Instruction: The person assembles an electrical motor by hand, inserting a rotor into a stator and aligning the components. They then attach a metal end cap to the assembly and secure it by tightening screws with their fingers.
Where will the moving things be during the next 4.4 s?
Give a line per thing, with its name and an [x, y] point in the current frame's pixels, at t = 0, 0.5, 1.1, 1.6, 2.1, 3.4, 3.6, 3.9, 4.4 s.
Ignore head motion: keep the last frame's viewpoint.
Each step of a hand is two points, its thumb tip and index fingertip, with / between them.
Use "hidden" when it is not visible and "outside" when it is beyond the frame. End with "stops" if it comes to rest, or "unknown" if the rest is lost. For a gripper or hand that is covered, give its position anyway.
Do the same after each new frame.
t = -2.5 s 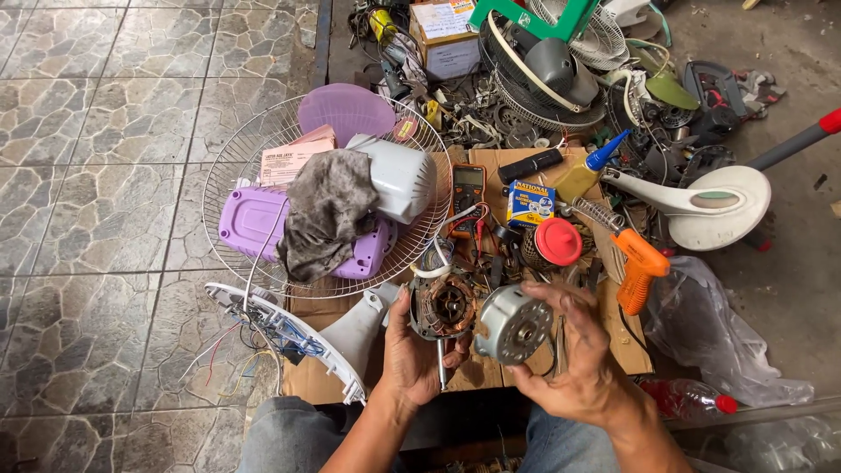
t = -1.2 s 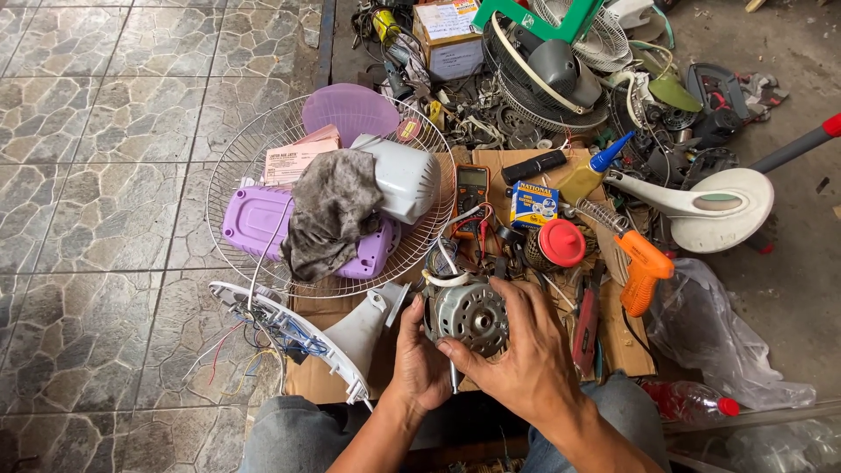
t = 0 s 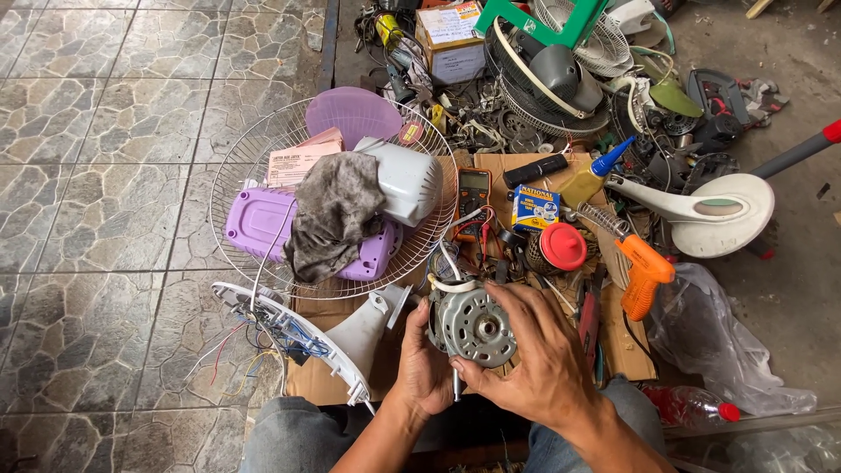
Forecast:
right hand: [456, 359]/[489, 284] [470, 345]/[509, 280] [453, 362]/[493, 285] [446, 370]/[483, 290] [445, 368]/[484, 286] [445, 376]/[484, 291] [447, 379]/[488, 289] [458, 368]/[500, 292] [452, 366]/[492, 289]

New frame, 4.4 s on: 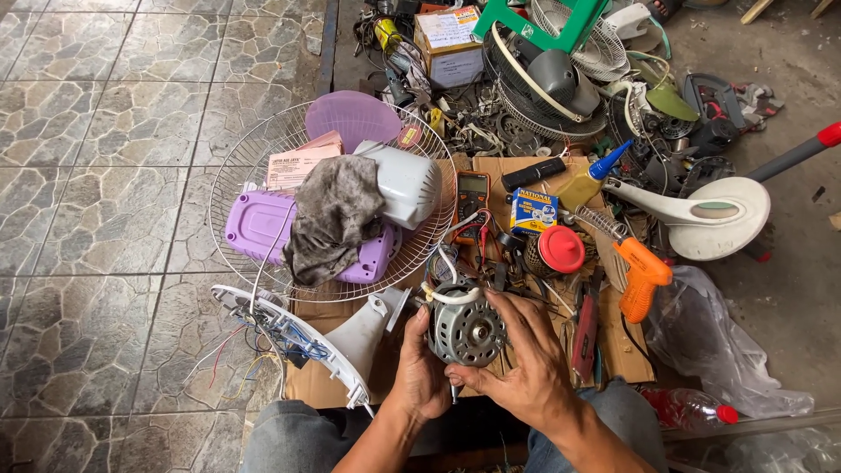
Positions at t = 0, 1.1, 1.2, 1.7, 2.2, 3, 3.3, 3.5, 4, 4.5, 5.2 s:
fan motor body with stator and shaft: [448, 323] [478, 319] [479, 316] [482, 310] [480, 311] [466, 312] [455, 296] [448, 291] [465, 295] [484, 331] [480, 347]
perforated metal end cap: [472, 331] [487, 327] [486, 323] [480, 320] [444, 313] [433, 309] [424, 296] [422, 293] [468, 305] [472, 334] hidden
small screw: hidden hidden hidden hidden hidden hidden hidden hidden hidden [529, 303] [501, 324]
left hand: [423, 308]/[462, 305] [432, 291]/[490, 306] [435, 302]/[487, 299] [472, 329]/[468, 307] [424, 319]/[463, 294] [412, 311]/[466, 301] [407, 308]/[437, 288] [411, 302]/[439, 291] [467, 323]/[442, 290] [486, 369]/[468, 315] [461, 381]/[473, 321]
right hand: [451, 370]/[491, 293] [506, 327]/[494, 295] [506, 320]/[498, 294] [499, 323]/[499, 298] [527, 310]/[518, 279] [538, 317]/[528, 329] [524, 305]/[518, 305] [483, 332]/[479, 319] [460, 328]/[464, 318] [531, 306]/[527, 303] [503, 330]/[498, 323]

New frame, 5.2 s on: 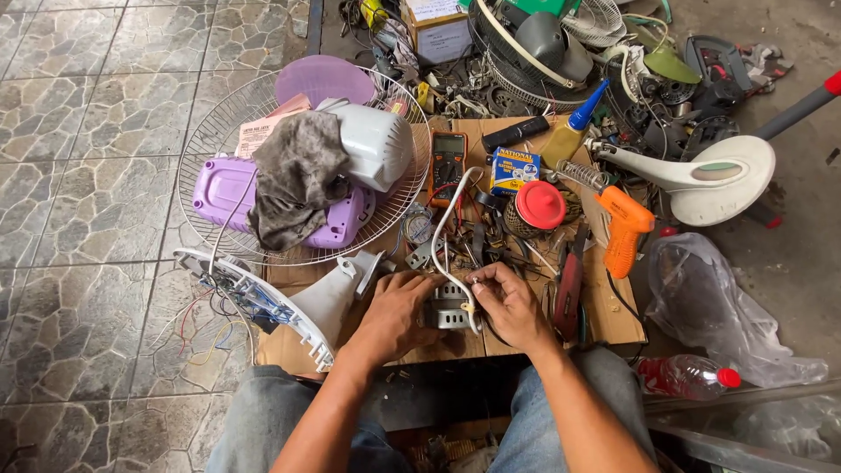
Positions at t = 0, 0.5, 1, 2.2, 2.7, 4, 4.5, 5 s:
small screw: [474, 280] [474, 287] [472, 293] [452, 275] [461, 274] [454, 279] stops
left hand: [433, 339]/[445, 279] [414, 311]/[449, 278] [416, 291]/[422, 275] [446, 280]/[448, 273] [453, 281]/[452, 273] [454, 286]/[449, 281] [450, 288]/[442, 286] [450, 284]/[443, 284]
right hand: [476, 286]/[471, 279] [476, 290]/[470, 284] [476, 305]/[476, 297] [454, 282]/[454, 271] [459, 277]/[458, 272] [463, 270]/[456, 281] [462, 285]/[459, 280] [461, 285]/[457, 282]

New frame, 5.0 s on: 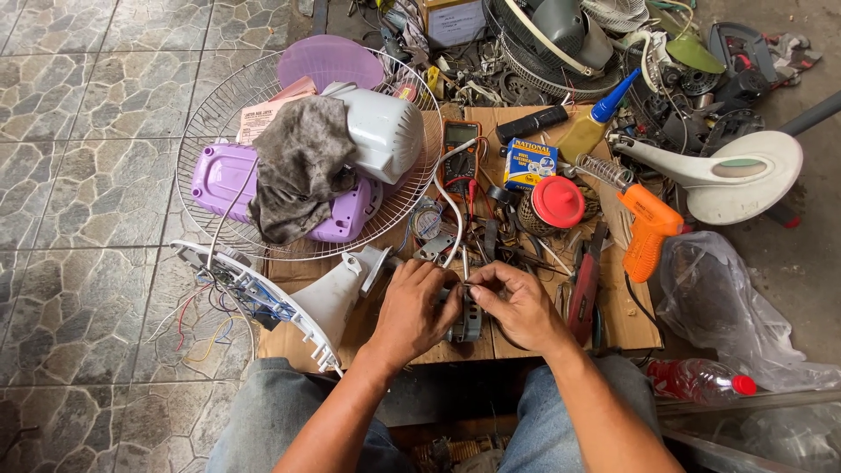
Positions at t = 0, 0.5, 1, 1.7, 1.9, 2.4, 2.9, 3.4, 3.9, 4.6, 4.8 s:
slim metal screwdriver: hidden hidden hidden hidden hidden hidden [489, 271] [517, 285] [511, 291] stops
left hand: [460, 290]/[453, 289] [447, 288]/[446, 285] [446, 288]/[446, 284] [444, 287]/[444, 285] [444, 287]/[443, 285] [444, 284]/[444, 284] [447, 285]/[447, 284] [443, 291]/[437, 290] stops
right hand: [472, 290]/[468, 286] [477, 290]/[474, 290] [471, 289]/[469, 287] [475, 292]/[467, 286] [478, 292]/[469, 282] [493, 281]/[477, 269] [498, 296]/[501, 280] [550, 293]/[530, 285] [538, 297]/[521, 293] [533, 297]/[516, 290] [532, 296]/[514, 289]

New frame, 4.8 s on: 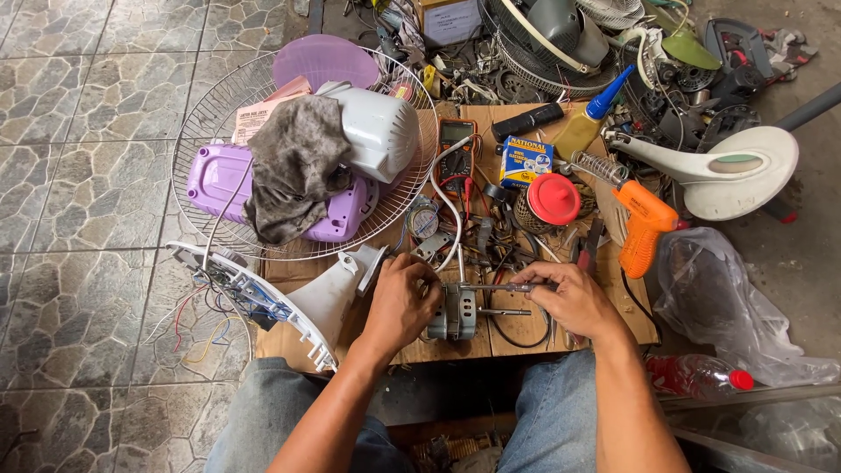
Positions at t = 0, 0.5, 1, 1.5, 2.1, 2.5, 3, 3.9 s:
perforated metal end cap: [438, 323] [437, 323] [437, 322] [432, 322] [432, 322] [435, 323] [437, 327] [433, 303]
left hand: [438, 288]/[435, 289] [439, 289]/[440, 289] [439, 288]/[440, 289] [434, 287]/[436, 286] [434, 288]/[435, 286] [434, 291]/[434, 281] [445, 298]/[435, 286] [465, 327]/[434, 292]
right hand: [529, 293]/[512, 286] [533, 294]/[513, 289] [526, 284]/[522, 290] [529, 288]/[524, 272] [529, 271]/[529, 254] [530, 263]/[524, 259] [533, 263]/[527, 256] [524, 267]/[515, 258]

